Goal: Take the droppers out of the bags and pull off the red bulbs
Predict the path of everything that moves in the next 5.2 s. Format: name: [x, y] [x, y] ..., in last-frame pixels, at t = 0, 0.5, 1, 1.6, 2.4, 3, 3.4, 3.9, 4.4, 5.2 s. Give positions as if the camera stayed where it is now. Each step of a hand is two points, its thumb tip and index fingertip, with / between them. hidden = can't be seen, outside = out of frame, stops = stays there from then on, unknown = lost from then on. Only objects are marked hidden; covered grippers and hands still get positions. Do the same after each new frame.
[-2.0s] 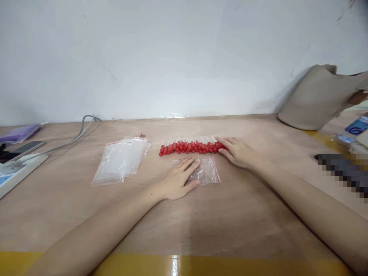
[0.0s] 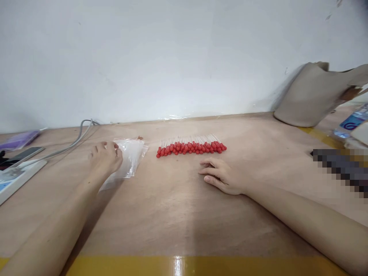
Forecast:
red dropper bulb: hidden hidden [183, 158] [188, 166] [191, 168] [192, 169] [191, 170] [190, 172] [182, 166] [157, 160]
clear glass dropper tube: hidden hidden [199, 155] [196, 166] [196, 168] [197, 169] [197, 170] [198, 172] [203, 162] [196, 161]
red dropper bulb: [159, 154] [159, 154] [159, 154] [159, 154] [159, 154] [159, 154] [159, 154] [159, 154] [159, 154] [153, 150]
left hand: [121, 151]/[119, 149] [159, 146]/[155, 151] [180, 158]/[179, 160] [192, 171]/[195, 163] [194, 171]/[197, 163] [193, 173]/[195, 169] [193, 174]/[196, 171] [193, 176]/[195, 173] [179, 167]/[180, 165] [154, 153]/[149, 153]
right hand: [207, 180]/[200, 175] [206, 180]/[199, 174] [209, 167]/[207, 150] [199, 169]/[197, 168] [199, 171]/[193, 161] [202, 172]/[197, 169] [202, 173]/[199, 169] [207, 174]/[199, 170] [214, 165]/[205, 160] [193, 172]/[196, 170]

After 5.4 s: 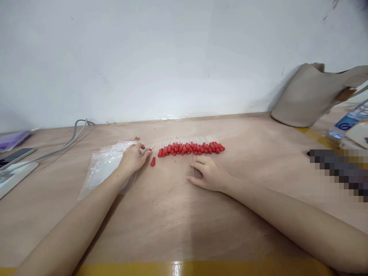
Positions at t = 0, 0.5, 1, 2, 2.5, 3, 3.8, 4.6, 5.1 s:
red dropper bulb: [149, 151] [144, 146] [183, 167] [190, 173] [191, 174] [191, 176] [191, 179] [189, 181] [143, 148]
clear glass dropper tube: [156, 143] [155, 139] [200, 162] [196, 173] [196, 173] [196, 177] [197, 179] [196, 181] [200, 161]
left hand: [150, 150]/[145, 149] [147, 146]/[144, 150] [184, 168]/[183, 168] [194, 175]/[196, 169] [194, 176]/[198, 171] [193, 179]/[197, 176] [193, 181]/[197, 178] [188, 183]/[191, 180] [147, 150]/[149, 150]
right hand: [189, 178]/[192, 171] [190, 178]/[191, 168] [206, 171]/[208, 150] [199, 177]/[193, 169] [200, 177]/[194, 171] [201, 179]/[196, 176] [204, 182]/[198, 178] [211, 181]/[201, 179] [210, 166]/[203, 160]

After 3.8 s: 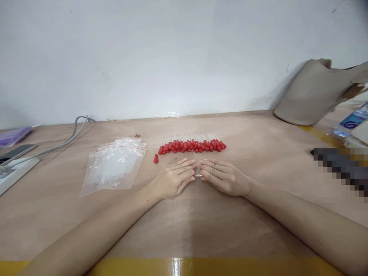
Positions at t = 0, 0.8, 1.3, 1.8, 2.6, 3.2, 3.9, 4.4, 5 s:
red dropper bulb: [193, 176] [190, 178] [143, 145] [146, 151] [151, 156] stops
clear glass dropper tube: [198, 176] [197, 179] [201, 159] [197, 158] [195, 163] stops
red dropper bulb: hidden hidden hidden hidden [176, 143] [183, 165] [190, 171] [189, 173] [188, 175]
clear glass dropper tube: hidden hidden hidden hidden hidden [199, 158] [197, 171] [195, 173] [195, 175]
left hand: [193, 179]/[198, 175] [189, 181]/[192, 177] [147, 147]/[149, 147] [155, 152]/[151, 151] [183, 140]/[176, 146] [181, 165]/[179, 167] [193, 175]/[197, 169] [193, 176]/[197, 168] [189, 178]/[194, 175]
right hand: [205, 180]/[199, 176] [212, 179]/[202, 176] [211, 163]/[204, 158] [201, 161]/[200, 165] [193, 175]/[196, 166] [203, 166]/[207, 146] [202, 175]/[197, 167] [199, 176]/[192, 170] [202, 178]/[196, 175]

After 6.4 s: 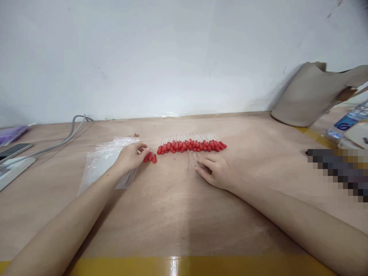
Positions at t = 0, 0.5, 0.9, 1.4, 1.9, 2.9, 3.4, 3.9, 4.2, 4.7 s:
red dropper bulb: hidden [161, 149] [157, 141] [190, 168] [191, 171] [191, 176] [190, 177] [173, 158] [139, 147] [141, 152]
clear glass dropper tube: hidden hidden [166, 135] [201, 168] [197, 171] [197, 176] [197, 177] [203, 160] [203, 157] [200, 159]
left hand: [150, 149]/[148, 149] [167, 149]/[166, 147] [158, 144]/[158, 141] [182, 170]/[188, 169] [194, 175]/[197, 170] [192, 178]/[194, 175] [192, 180]/[193, 177] [174, 160]/[175, 158] [149, 146]/[146, 149] [150, 152]/[146, 156]
right hand: [199, 169]/[197, 164] [195, 177]/[196, 163] [199, 168]/[201, 158] [202, 171]/[197, 159] [200, 174]/[193, 166] [202, 178]/[197, 171] [207, 179]/[198, 174] [213, 165]/[205, 158] [212, 161]/[206, 157] [203, 164]/[201, 163]

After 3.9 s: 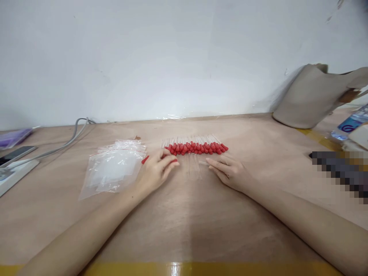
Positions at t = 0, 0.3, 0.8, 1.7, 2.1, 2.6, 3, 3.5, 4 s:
red dropper bulb: [174, 161] [140, 149] [142, 154] hidden hidden [144, 159] stops
red dropper bulb: hidden hidden hidden [163, 150] [170, 157] [184, 169] [189, 173] [191, 174] [190, 178]
clear glass dropper tube: hidden hidden hidden hidden [187, 150] [198, 170] [197, 173] [196, 173] [196, 178]
left hand: [176, 163]/[176, 160] [151, 149]/[148, 151] [152, 154]/[147, 158] [170, 147]/[165, 151] [166, 160]/[164, 160] [181, 171]/[180, 169] [193, 175]/[193, 172] [192, 176]/[197, 169] [191, 182]/[196, 178]
right hand: [215, 168]/[207, 161] [214, 163]/[208, 159] [204, 166]/[202, 166] [202, 177]/[202, 169] [209, 168]/[206, 158] [202, 174]/[199, 168] [203, 174]/[198, 170] [200, 176]/[193, 171] [201, 181]/[196, 177]

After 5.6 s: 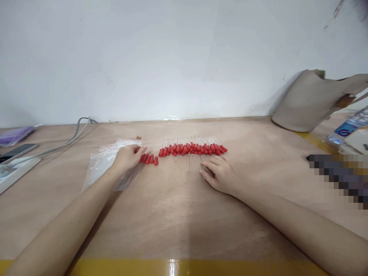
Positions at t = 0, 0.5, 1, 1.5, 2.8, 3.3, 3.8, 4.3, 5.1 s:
red dropper bulb: hidden hidden [170, 147] [154, 147] [184, 169] [189, 175] [191, 174] [190, 177] [181, 177]
clear glass dropper tube: hidden hidden hidden [166, 141] [197, 170] [196, 176] [195, 174] [195, 177] [201, 176]
left hand: [146, 147]/[143, 153] [171, 153]/[168, 150] [175, 145]/[171, 148] [157, 146]/[159, 151] [179, 169]/[181, 166] [190, 179]/[195, 174] [191, 177]/[195, 172] [191, 180]/[195, 176] [183, 179]/[187, 175]
right hand: [203, 171]/[202, 167] [198, 178]/[200, 166] [199, 179]/[200, 165] [202, 183]/[201, 165] [202, 175]/[197, 167] [200, 181]/[196, 175] [198, 179]/[192, 171] [201, 181]/[193, 177] [211, 177]/[203, 173]

